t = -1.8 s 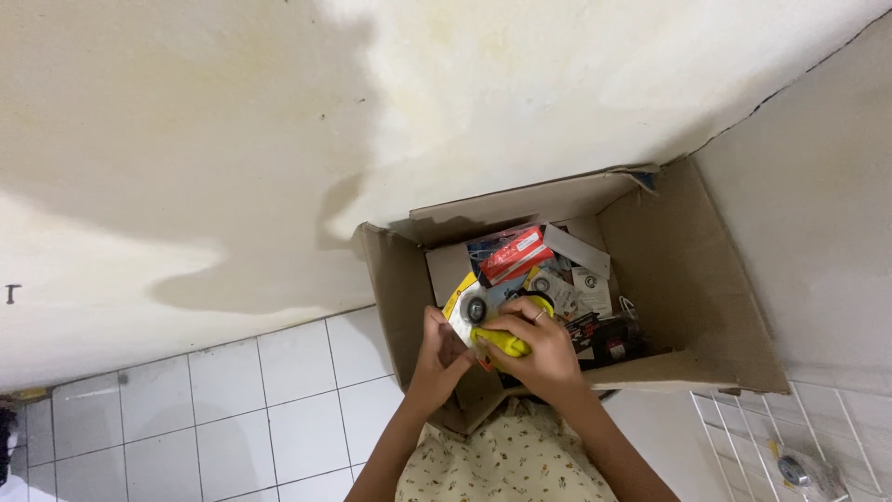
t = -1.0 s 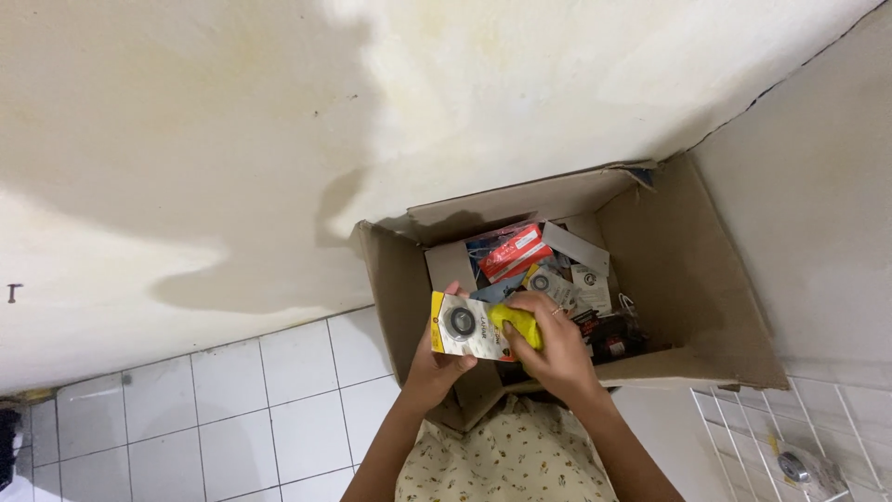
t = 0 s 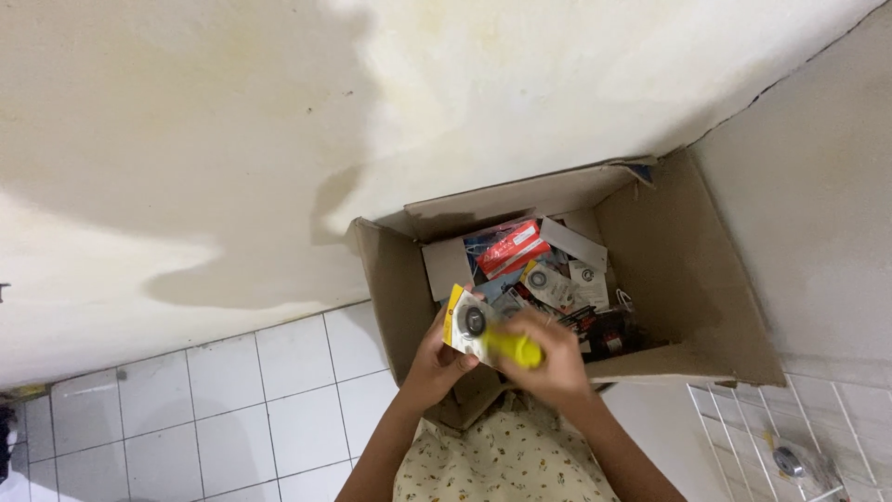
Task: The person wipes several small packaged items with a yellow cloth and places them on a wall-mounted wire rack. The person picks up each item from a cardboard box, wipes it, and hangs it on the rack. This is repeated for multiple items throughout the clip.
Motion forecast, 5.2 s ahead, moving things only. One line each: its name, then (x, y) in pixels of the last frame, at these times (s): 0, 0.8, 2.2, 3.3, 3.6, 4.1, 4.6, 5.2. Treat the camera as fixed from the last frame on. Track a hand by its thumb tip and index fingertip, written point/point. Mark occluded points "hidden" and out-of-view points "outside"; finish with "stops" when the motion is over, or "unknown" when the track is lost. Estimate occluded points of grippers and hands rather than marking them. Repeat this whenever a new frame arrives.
yellow cloth with black trim: (516, 349) (510, 342) (486, 344) (507, 384) (512, 385) (512, 331) (495, 365) (502, 372)
white and yellow bearing blister pack: (472, 326) (450, 319) (459, 311) (468, 315) (459, 327) (447, 315) (454, 314) (470, 313)
left hand: (483, 354)/(468, 287) (439, 331)/(443, 287) (457, 334)/(465, 306) (450, 334)/(437, 295) (439, 355)/(458, 298) (433, 334)/(441, 286) (451, 342)/(448, 289) (473, 346)/(456, 284)
right hand: (500, 342)/(502, 325) (494, 349)/(500, 332) (487, 368)/(483, 336) (500, 355)/(495, 333) (499, 362)/(493, 330) (503, 338)/(504, 315) (487, 375)/(482, 348) (485, 350)/(479, 325)

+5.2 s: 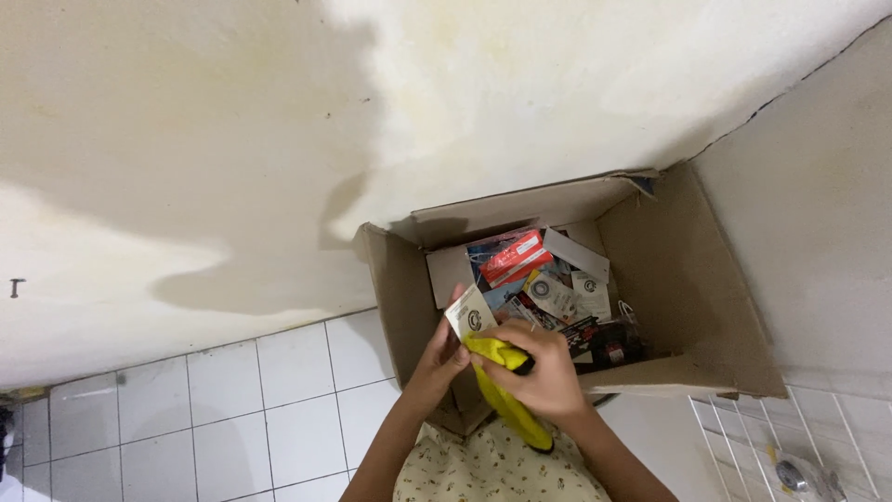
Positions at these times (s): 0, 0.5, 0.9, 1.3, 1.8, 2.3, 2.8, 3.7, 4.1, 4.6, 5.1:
yellow cloth with black trim: (503, 379) (517, 340) (514, 330) (511, 341) (517, 329) (486, 348) (496, 326) (494, 319) (495, 324) (484, 330) (467, 354)
white and yellow bearing blister pack: (472, 321) (484, 339) (482, 330) (488, 325) (490, 339) (480, 301) (468, 334) (467, 321) (478, 331) (463, 350) (459, 319)
left hand: (475, 352)/(459, 292) (466, 339)/(477, 293) (459, 327)/(473, 296) (475, 327)/(490, 284) (470, 327)/(483, 279) (454, 320)/(479, 290) (446, 326)/(468, 288) (435, 317)/(475, 296) (464, 309)/(486, 290) (460, 325)/(465, 268) (433, 325)/(432, 269)
right hand: (487, 357)/(481, 332) (499, 314)/(498, 296) (494, 317)/(491, 292) (495, 328)/(488, 303) (496, 309)/(497, 288) (470, 324)/(477, 306) (476, 306)/(481, 293) (484, 293)/(492, 279) (488, 320)/(488, 303) (479, 300)/(478, 287) (445, 349)/(451, 335)

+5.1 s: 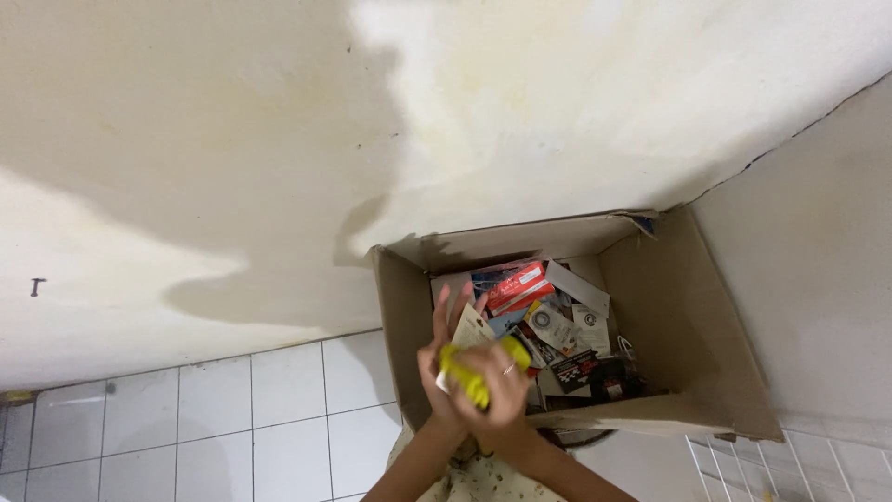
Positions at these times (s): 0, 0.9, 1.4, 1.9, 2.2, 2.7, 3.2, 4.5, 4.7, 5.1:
yellow cloth with black trim: (474, 374) (490, 360) (474, 380) (495, 378) (509, 400) (501, 342) (483, 388) (493, 362) (490, 354) (481, 363)
white and yellow bearing blister pack: (468, 339) (472, 352) (469, 336) (460, 352) (458, 354) (466, 349) (450, 332) (471, 350) (467, 346) (472, 331)
left hand: (443, 344)/(444, 289) (471, 336)/(492, 325) (456, 334)/(474, 313) (442, 341)/(448, 296) (450, 335)/(472, 296) (457, 323)/(486, 297) (411, 321)/(440, 272) (443, 328)/(480, 319) (439, 328)/(463, 312) (444, 332)/(454, 318)
right hand: (452, 368)/(459, 354) (470, 355)/(479, 344) (454, 373)/(463, 354) (474, 382)/(497, 344) (510, 358)/(514, 331) (492, 353)/(482, 325) (465, 401)/(465, 369) (477, 353)/(481, 328) (478, 345)/(482, 323) (472, 351)/(475, 326)

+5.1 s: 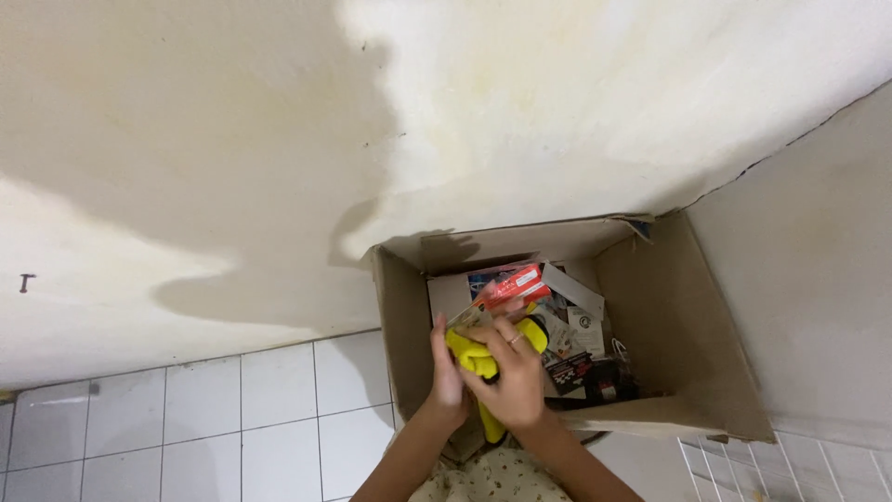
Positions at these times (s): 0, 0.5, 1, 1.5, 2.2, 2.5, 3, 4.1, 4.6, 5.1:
yellow cloth with black trim: (477, 363) (466, 384) (488, 390) (491, 363) (490, 395) (488, 395) (498, 385) (504, 372) (494, 387) (480, 397)
white and yellow bearing blister pack: (467, 332) (448, 332) (450, 338) (456, 347) (450, 339) (468, 342) (456, 349) (448, 341) (488, 337) (460, 332)
left hand: (439, 333)/(449, 319) (401, 315)/(453, 279) (401, 316)/(466, 278) (421, 324)/(478, 303) (399, 318)/(460, 287) (431, 328)/(496, 305) (411, 326)/(468, 297) (406, 335)/(455, 289) (466, 355)/(508, 345) (438, 339)/(460, 303)
right hand: (467, 351)/(471, 326) (454, 393)/(452, 361) (475, 381)/(483, 362) (482, 360)/(485, 331) (478, 389)/(482, 369) (478, 377)/(486, 360) (494, 365)/(494, 340) (487, 364)/(495, 343) (477, 356)/(479, 350) (461, 382)/(460, 365)

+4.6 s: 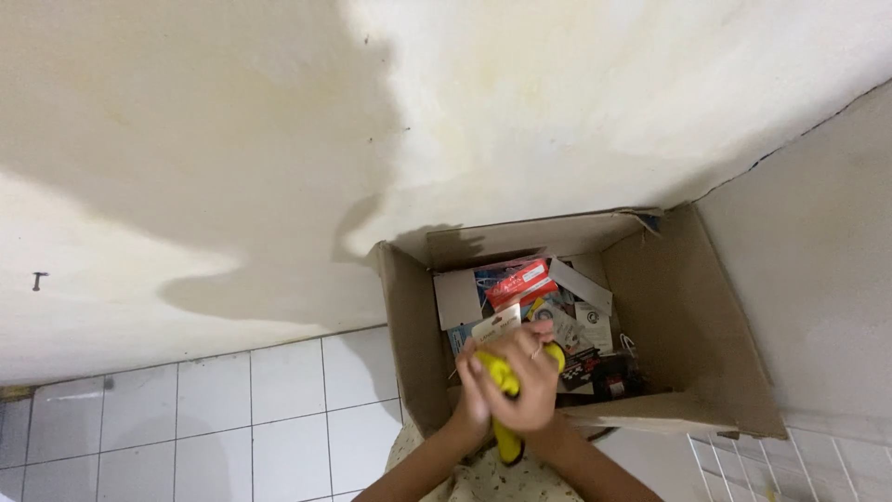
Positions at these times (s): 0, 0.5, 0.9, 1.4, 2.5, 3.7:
yellow cloth with black trim: (500, 379) (486, 390) (500, 346) (504, 356) (513, 349) (513, 349)
white and yellow bearing blister pack: (495, 330) (468, 324) (492, 359) (483, 373) outside outside
left hand: (472, 348)/(514, 338) (444, 332)/(466, 296) (481, 348)/(516, 338) (466, 351)/(488, 336) outside/(671, 499) outside
right hand: (484, 349)/(485, 344) (467, 375)/(466, 358) (497, 327)/(496, 299) (479, 337)/(469, 324) outside outside

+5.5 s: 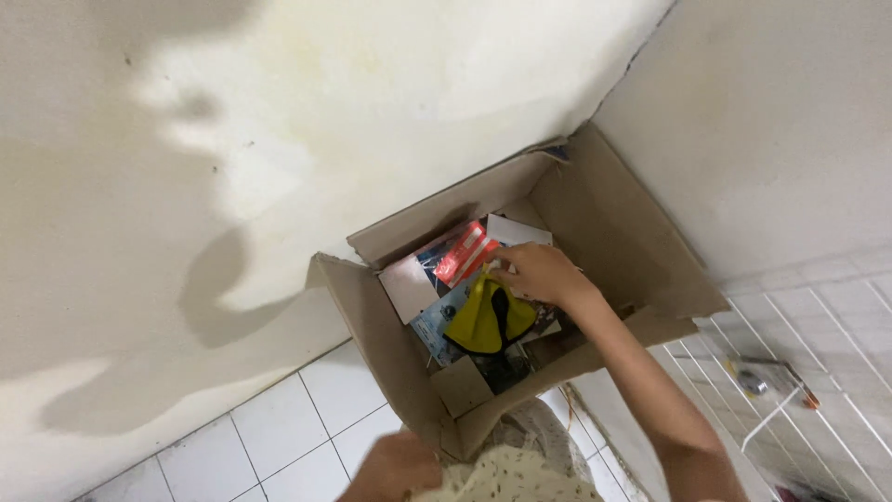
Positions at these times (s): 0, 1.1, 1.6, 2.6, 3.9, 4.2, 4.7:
yellow cloth with black trim: (489, 318) (489, 318) (475, 325) (454, 321) (478, 299) (475, 304) (482, 310)
white and yellow bearing blister pack: hidden (438, 341) (432, 343) (436, 332) (459, 337) (475, 354) (448, 329)
right hand: (507, 271)/(498, 262) (471, 268)/(470, 277) (486, 312)/(468, 289) (466, 354)/(438, 333) (479, 315)/(465, 302) (476, 320)/(462, 303) (475, 323)/(474, 313)

